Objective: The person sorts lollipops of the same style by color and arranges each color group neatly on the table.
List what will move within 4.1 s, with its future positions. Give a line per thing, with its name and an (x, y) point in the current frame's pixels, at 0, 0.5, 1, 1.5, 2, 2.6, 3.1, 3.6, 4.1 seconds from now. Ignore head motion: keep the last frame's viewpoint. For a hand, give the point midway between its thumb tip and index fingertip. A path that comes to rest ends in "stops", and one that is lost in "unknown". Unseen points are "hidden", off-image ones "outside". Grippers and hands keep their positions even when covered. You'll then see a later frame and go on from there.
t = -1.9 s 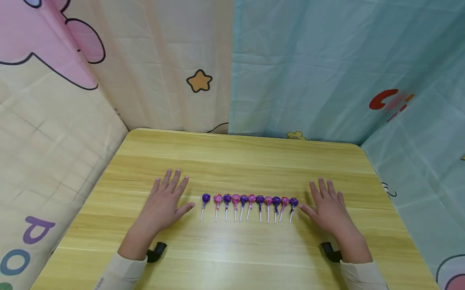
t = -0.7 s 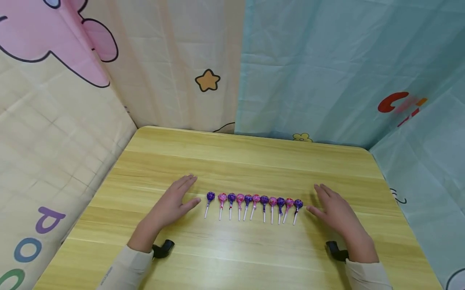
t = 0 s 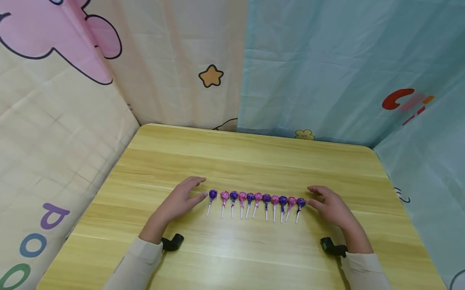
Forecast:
left hand: (204, 188) (207, 185) (211, 187) (213, 189) (213, 191) (213, 193) unknown
right hand: (308, 195) (307, 194) (304, 197) (302, 198) (301, 199) stops

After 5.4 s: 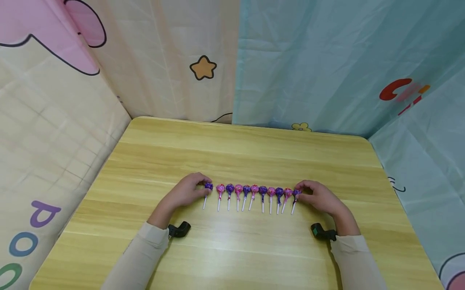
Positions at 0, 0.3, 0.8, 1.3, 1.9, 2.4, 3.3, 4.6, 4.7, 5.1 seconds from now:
purple lollipop: (208, 191) (208, 190) (207, 189) (208, 189) (211, 186) (210, 180) (210, 168) (220, 158) (222, 157) (234, 153)
purple lollipop: (296, 197) (296, 197) (298, 196) (299, 195) (296, 191) (294, 185) (292, 176) (271, 161) (268, 159) (256, 151)
left hand: (208, 188) (209, 188) (208, 189) (209, 188) (212, 185) (212, 178) (211, 166) (221, 156) (223, 155) (235, 151)
right hand: (295, 194) (296, 194) (297, 193) (298, 192) (294, 188) (293, 182) (291, 175) (268, 158) (265, 156) (254, 150)

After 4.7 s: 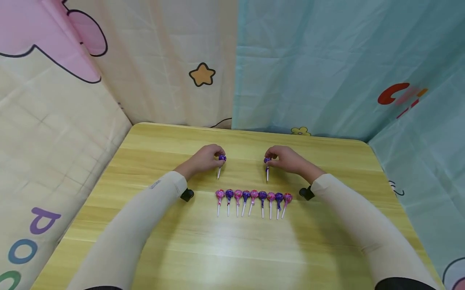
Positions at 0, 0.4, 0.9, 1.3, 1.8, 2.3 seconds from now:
purple lollipop: (222, 162) (233, 158) (232, 155) (232, 155) (229, 156) (228, 156)
purple lollipop: (267, 164) (256, 156) (244, 156) (241, 156) stops
left hand: (223, 160) (234, 156) (233, 153) stops
right hand: (264, 161) (253, 155) (242, 154) (238, 154) stops

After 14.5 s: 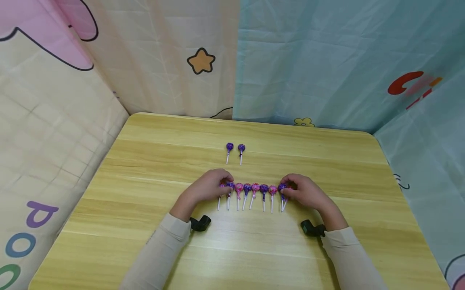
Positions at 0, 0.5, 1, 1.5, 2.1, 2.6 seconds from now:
purple lollipop: (230, 189) (231, 184) (234, 177) (240, 166) (248, 155) (248, 151)
purple lollipop: (282, 191) (281, 189) (282, 181) (279, 172) (277, 164) (273, 156)
left hand: (231, 187) (232, 182) (234, 174) (241, 164) (250, 152) (249, 148)
right hand: (280, 190) (280, 187) (280, 179) (277, 170) (275, 161) (270, 153)

